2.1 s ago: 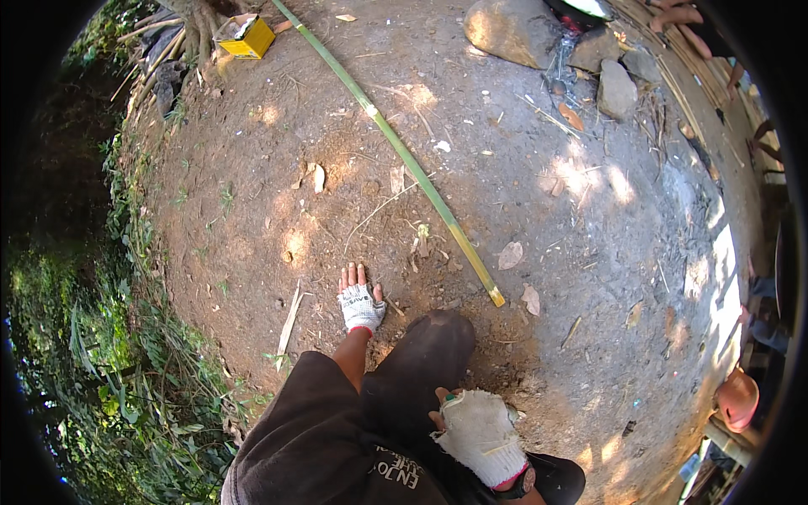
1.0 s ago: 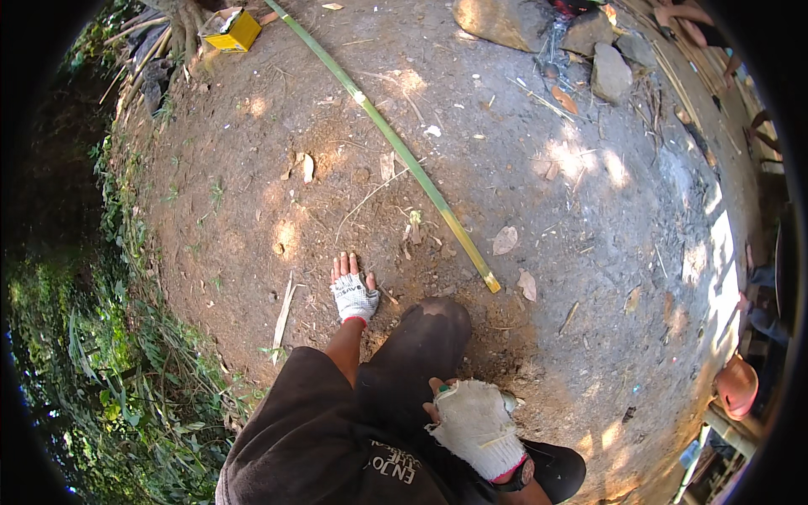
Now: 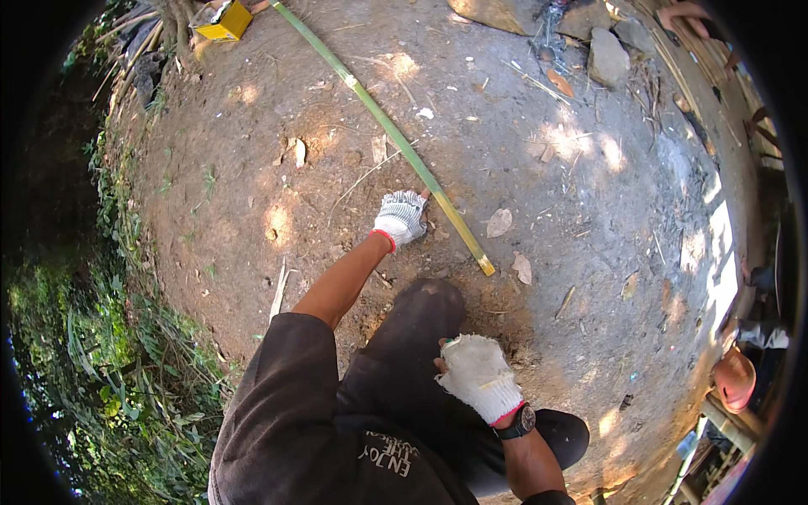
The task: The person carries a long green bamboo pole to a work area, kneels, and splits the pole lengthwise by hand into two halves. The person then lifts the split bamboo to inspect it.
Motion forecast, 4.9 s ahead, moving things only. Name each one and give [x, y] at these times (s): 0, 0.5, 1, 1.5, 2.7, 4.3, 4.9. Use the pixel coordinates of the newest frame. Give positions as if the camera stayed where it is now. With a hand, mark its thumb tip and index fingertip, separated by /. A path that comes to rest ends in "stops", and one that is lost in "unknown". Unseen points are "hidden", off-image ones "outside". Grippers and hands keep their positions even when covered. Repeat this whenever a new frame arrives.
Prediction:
long green split bamboo strip: [352, 83] [352, 83] [356, 81] [351, 81] [353, 67] hidden hidden
left hand: [422, 216]/[425, 190] [390, 234]/[390, 211] [415, 219]/[413, 205] [428, 195]/[415, 190] [369, 153]/[375, 157] unknown
right hand: [441, 365]/[450, 354] [446, 362]/[455, 351] [478, 265]/[487, 254] [473, 260]/[484, 238] [480, 243]/[492, 241] [554, 419]/[559, 416] [567, 389]/[571, 383]

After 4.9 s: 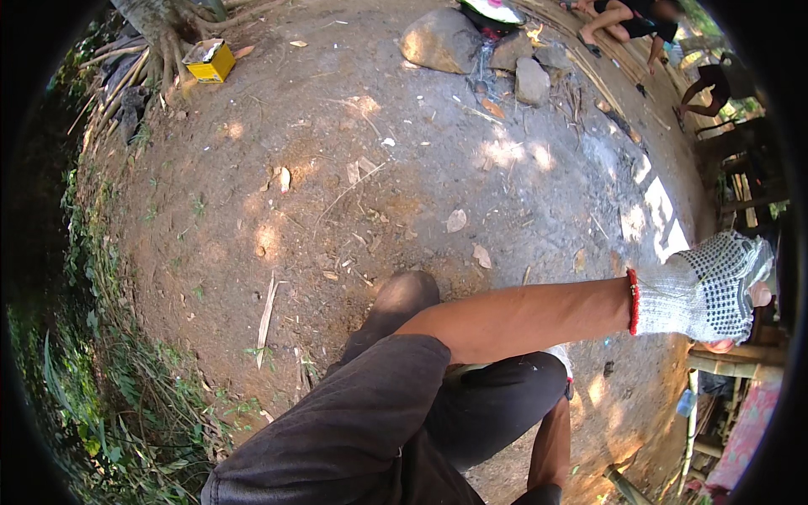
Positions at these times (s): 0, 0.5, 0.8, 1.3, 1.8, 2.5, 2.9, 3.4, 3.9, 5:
long green split bamboo strip: [634, 250] [557, 262] [601, 348] [531, 345] [533, 361] [519, 345] [517, 336] [519, 325] stops
left hand: [752, 306]/[737, 291] [696, 345]/[692, 317] [568, 347]/[578, 325] [460, 276]/[476, 248] [370, 196]/[379, 185] [407, 235]/[406, 224] [420, 247]/[425, 229] [405, 277]/[400, 279] [386, 230]/[391, 231] [390, 237]/[386, 228]
right hand: [548, 353]/[550, 349] [652, 346]/[658, 335] [675, 441]/[689, 401] [559, 385]/[558, 383] [566, 406]/[568, 404] [570, 405]/[567, 400] [560, 390]/[558, 389] [609, 332]/[611, 317] [452, 342]/[441, 324] [462, 342]/[461, 323]

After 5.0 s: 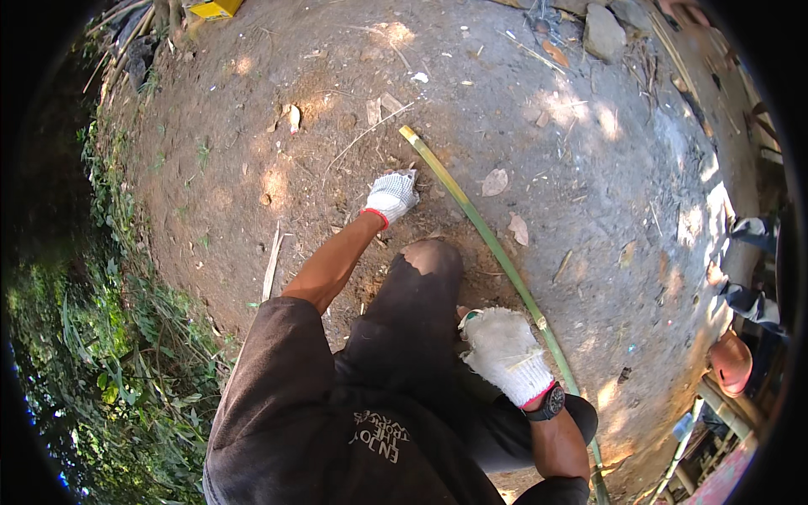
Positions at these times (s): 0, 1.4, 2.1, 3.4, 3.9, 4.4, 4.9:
left hand: [412, 190]/[409, 178] [409, 188]/[418, 165] [425, 190]/[430, 165] [428, 173]/[423, 162] [449, 172]/[450, 156] [393, 175]/[400, 158] [381, 170]/[394, 151]
right hand: [468, 346]/[472, 325] [456, 347]/[460, 330] [481, 356]/[479, 340] [470, 323]/[478, 318] [446, 270]/[454, 257] [425, 285]/[433, 272] [613, 291]/[622, 279]

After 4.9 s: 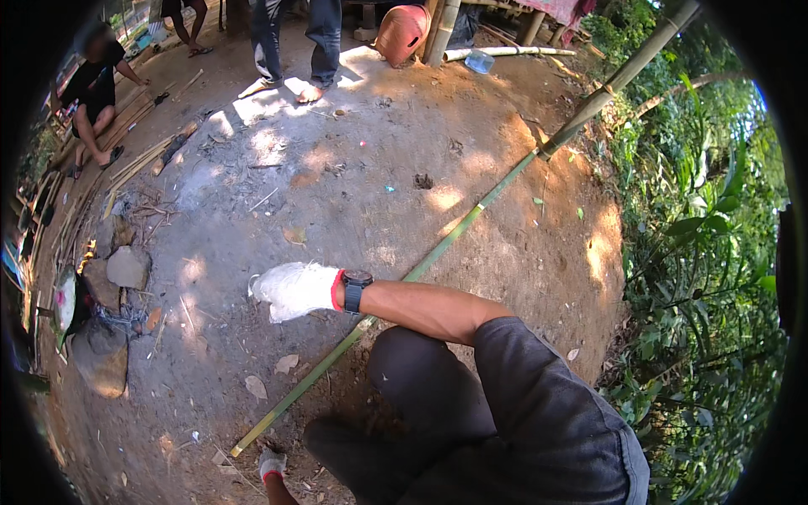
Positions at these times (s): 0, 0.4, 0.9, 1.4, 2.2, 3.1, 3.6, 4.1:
long green split bamboo strip: [372, 317] [371, 313] [366, 323] [364, 328] [373, 322] [334, 365] [339, 356] [349, 328]
left hand: [279, 454]/[264, 443] [253, 452]/[259, 453] [250, 441]/[263, 450] [252, 436]/[264, 448] [263, 438]/[266, 440] [252, 436]/[239, 436] [257, 438]/[247, 438] [230, 452]/[221, 449]
right hand: [279, 314]/[271, 300] [382, 303]/[381, 303] [376, 318]/[378, 318] [380, 318]/[380, 318] [389, 308]/[383, 305] [332, 320]/[322, 316] [328, 311]/[321, 307] [291, 289]/[283, 277]

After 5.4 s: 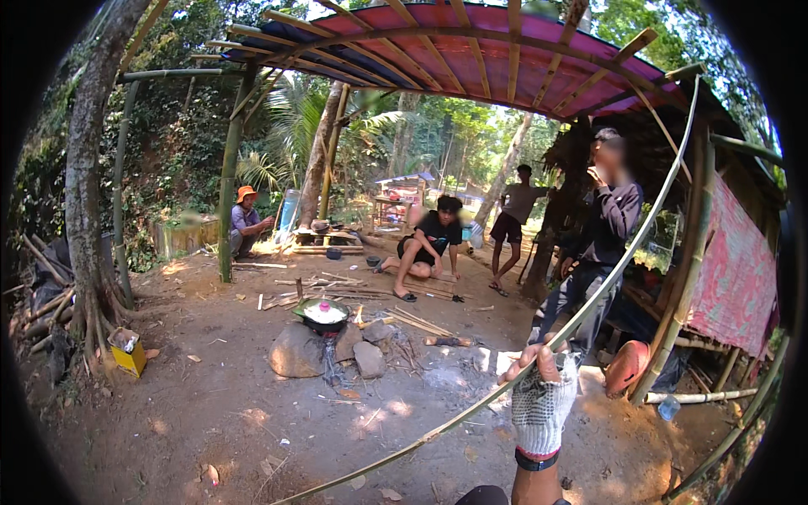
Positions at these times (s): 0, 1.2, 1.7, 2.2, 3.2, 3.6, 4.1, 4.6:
long green split bamboo strip: [543, 353] [244, 422] [229, 419] [228, 424] [229, 431] stops
left hand: outside outside outside outside [337, 504]/outside [337, 504]/outside outside outside
right hand: [541, 347]/[539, 336] [335, 488]/[345, 500] [320, 483]/[331, 492] [316, 469]/[324, 475] outside outside stops

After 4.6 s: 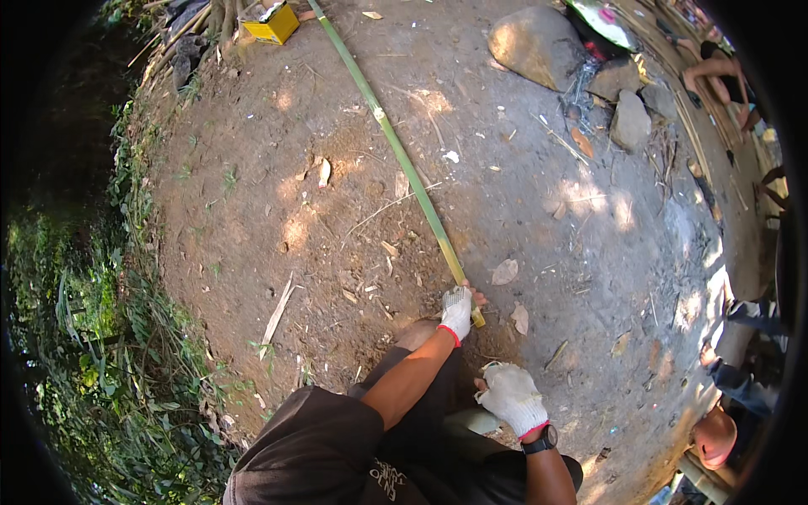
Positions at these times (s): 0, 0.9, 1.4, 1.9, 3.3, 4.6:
long green split bamboo strip: [379, 115] [381, 114] [382, 114] [382, 115] [383, 113] [393, 107]
left hand: [467, 284]/[471, 285] [465, 280]/[473, 289] [464, 279]/[473, 288] [464, 279]/[473, 288] [469, 279]/[479, 287] [483, 271]/[491, 279]

